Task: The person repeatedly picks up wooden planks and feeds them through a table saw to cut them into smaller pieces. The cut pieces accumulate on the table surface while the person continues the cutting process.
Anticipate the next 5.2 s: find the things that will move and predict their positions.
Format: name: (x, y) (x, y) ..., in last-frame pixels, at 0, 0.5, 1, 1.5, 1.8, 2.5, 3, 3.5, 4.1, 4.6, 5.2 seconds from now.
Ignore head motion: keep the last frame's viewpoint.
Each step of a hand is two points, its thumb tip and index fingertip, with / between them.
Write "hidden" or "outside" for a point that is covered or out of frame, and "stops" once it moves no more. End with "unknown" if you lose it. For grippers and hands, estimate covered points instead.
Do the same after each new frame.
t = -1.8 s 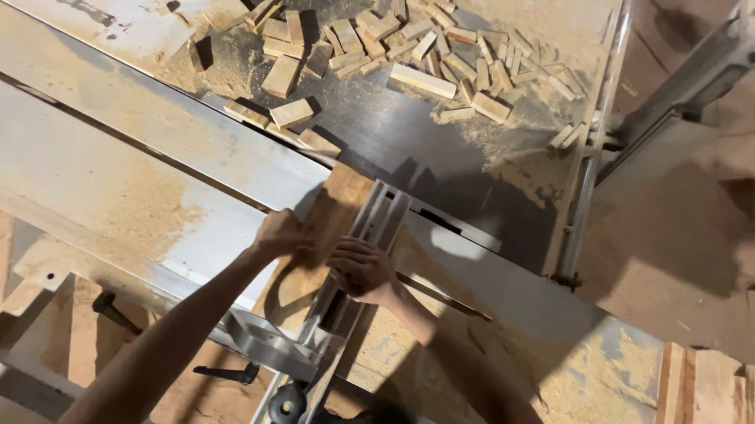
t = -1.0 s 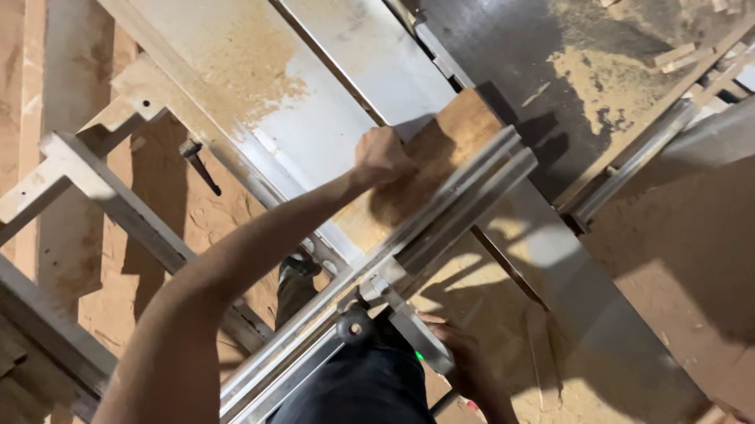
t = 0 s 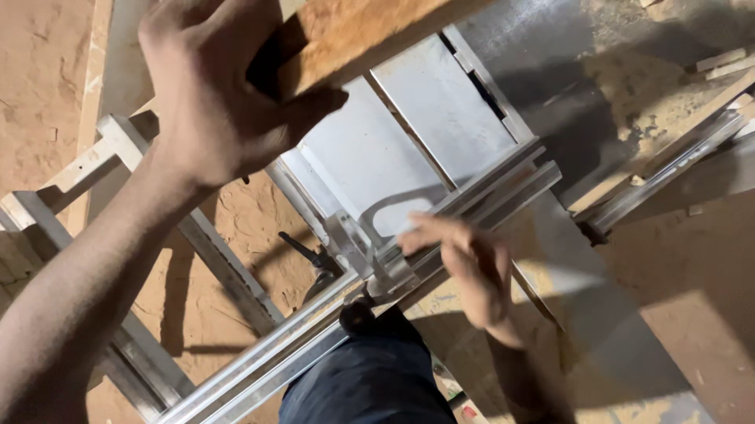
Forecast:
wooden plank with orange-brown face: (348, 38) (419, 145) (495, 95) (508, 104) (492, 131) (455, 174) (448, 182) (445, 180) (451, 173) stops
sliding saw table with crosscut fence: (472, 212) (472, 212) (472, 212) (472, 212) (472, 212) (472, 212) (472, 212) (467, 206) (489, 192) stops
left hand: (335, 91)/(281, 63) (399, 106)/(406, 119) (468, 114)/(443, 127) (476, 101)/(447, 117) (470, 136)/(443, 134) (425, 180)/(414, 179) (447, 166)/(436, 166) (448, 162)/(438, 162) (450, 163)/(435, 160) (449, 163)/(438, 158) (446, 157)/(423, 149)
right hand: (446, 244)/(408, 218) (449, 159)/(423, 153) (478, 137)/(492, 121) (579, 106)/(600, 94) (576, 102)/(575, 88) (536, 103)/(537, 100) (523, 119)/(530, 132) (480, 152)/(487, 162) (435, 212)/(444, 210) (436, 215)/(448, 210) (440, 209)/(449, 211)

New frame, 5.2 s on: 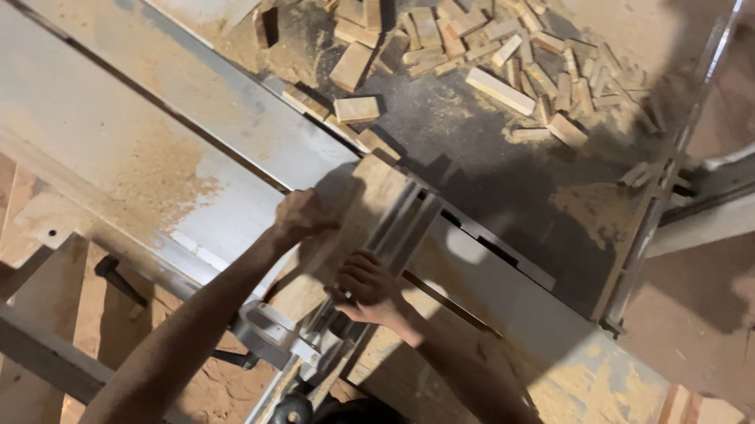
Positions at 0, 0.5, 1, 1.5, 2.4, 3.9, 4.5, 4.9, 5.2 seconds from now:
wooden plank with orange-brown face: (340, 239) (334, 240) (335, 254) (336, 242) (224, 274) hidden outside outside outside
metal flip stop: (271, 336) (271, 336) (271, 336) (296, 340) (207, 352) stops
sliding saw table with crosscut fence: (375, 259) (376, 257) (379, 262) (377, 253) (19, 264) stops
left hand: (338, 223)/(315, 217) (331, 226)/(309, 233) (330, 233)/(306, 240) (340, 226)/(316, 230) (233, 296)/(201, 293) outside outside outside outside
right hand: (326, 288)/(338, 287) (322, 298)/(321, 279) (327, 300)/(328, 289) (341, 383)/(331, 346) outside/(391, 383) unknown

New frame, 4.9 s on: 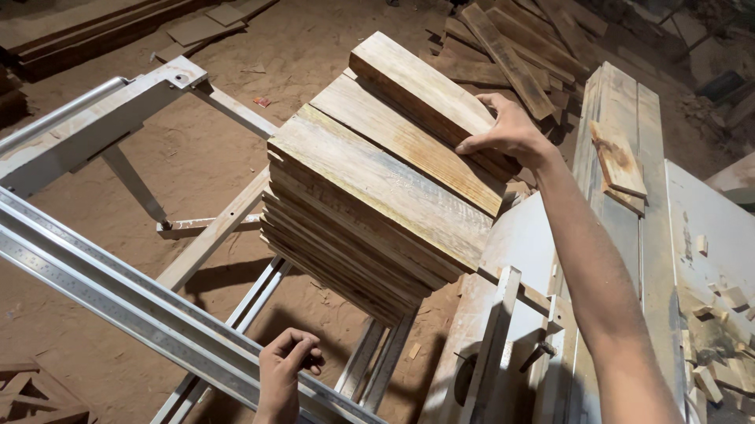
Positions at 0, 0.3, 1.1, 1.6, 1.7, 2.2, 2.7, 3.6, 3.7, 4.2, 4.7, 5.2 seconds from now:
wooden plank with orange-brown face: (431, 97) (436, 102) (493, 126) hidden hidden hidden hidden hidden hidden hidden hidden hidden
left hand: (310, 338)/(316, 342) (306, 338)/(312, 342) (381, 377)/(382, 383) outside outside outside outside outside outside outside/(680, 411) outside outside
right hand: (462, 154)/(475, 101) (470, 160)/(479, 104) (596, 275)/(619, 251) outside outside outside outside outside outside outside outside outside

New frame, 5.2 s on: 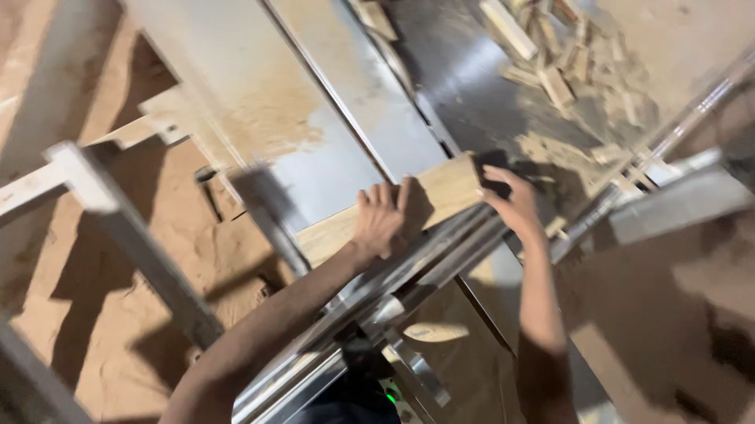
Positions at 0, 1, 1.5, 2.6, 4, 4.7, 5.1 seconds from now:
pale wooden plank: (389, 214) (410, 220) (416, 221) (426, 217) (428, 215) (432, 213) (426, 210)
left hand: (393, 246)/(403, 173) (322, 270)/(335, 243) (339, 250)/(351, 243) (349, 259)/(358, 235) (352, 245)/(356, 239) stops
right hand: (481, 192)/(487, 168) (473, 185)/(481, 169) (482, 180)/(485, 176) (492, 164)/(491, 171) (488, 178)/(492, 181) stops

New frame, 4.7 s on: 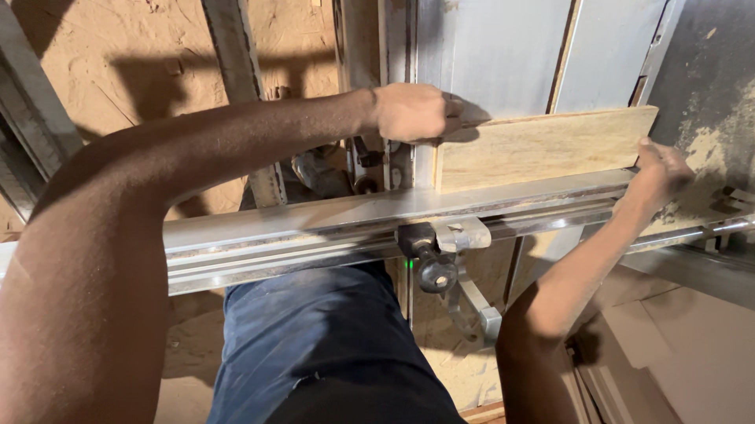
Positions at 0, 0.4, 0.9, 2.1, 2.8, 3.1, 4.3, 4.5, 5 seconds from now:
pale wooden plank: (543, 150) (541, 143) (531, 145) (532, 95) (541, 101) (552, 120) (531, 116) (503, 110) (479, 127)
sliding saw table with crosscut fence: (528, 206) (528, 206) (528, 206) (520, 163) (543, 156) (556, 171) (557, 172) (533, 171) (505, 191)
left hand: (434, 135)/(429, 132) (432, 134)/(437, 127) (522, 124)/(527, 123) (514, 114)/(514, 76) (518, 104)/(523, 68) (529, 111)/(536, 70) (520, 104)/(520, 63) (506, 105)/(506, 75) (487, 132)/(485, 96)
right hand: (642, 144)/(645, 141) (643, 138)/(643, 139) (644, 136)/(644, 134) (539, 148)/(543, 128) (544, 144)/(545, 133) (568, 173)/(566, 154) (553, 172)/(557, 155) (516, 193)/(536, 179) (465, 330)/(480, 322)

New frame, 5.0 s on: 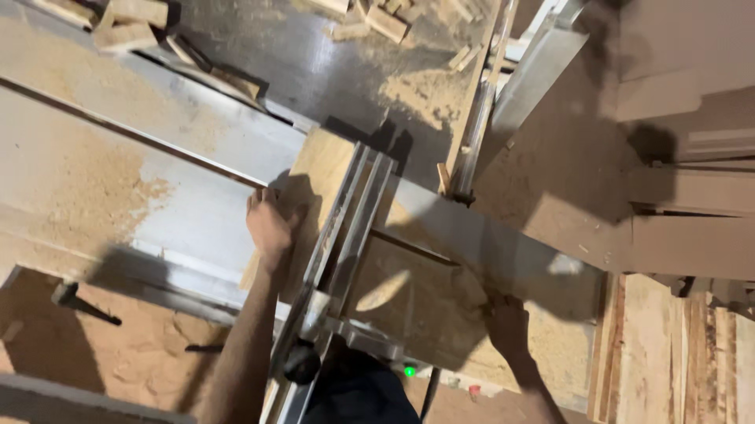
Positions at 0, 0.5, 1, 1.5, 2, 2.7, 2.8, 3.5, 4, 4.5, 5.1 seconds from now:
pale wooden plank: (297, 212) (303, 209) (324, 199) (319, 193) (319, 188) (317, 203) (316, 202) (313, 203) (316, 206) (310, 209) (301, 213)
thin wooden push stick: (478, 294) (510, 115) (199, 20) outside outside outside outside (305, 54) (322, 26) outside hidden
left hand: (304, 209)/(278, 197) (303, 205)/(280, 191) (330, 195)/(303, 179) (328, 192)/(301, 172) (325, 189)/(302, 176) (321, 202)/(297, 180) (322, 199)/(297, 180) (313, 201)/(295, 180) (315, 206)/(291, 177) (305, 208)/(288, 182) (298, 203)/(282, 203)
right hand: (486, 308)/(487, 291) (511, 140)/(516, 138) (231, 16)/(224, 7) outside outside outside outside (331, 52)/(328, 47) (338, 31)/(341, 20) outside (476, 303)/(488, 309)

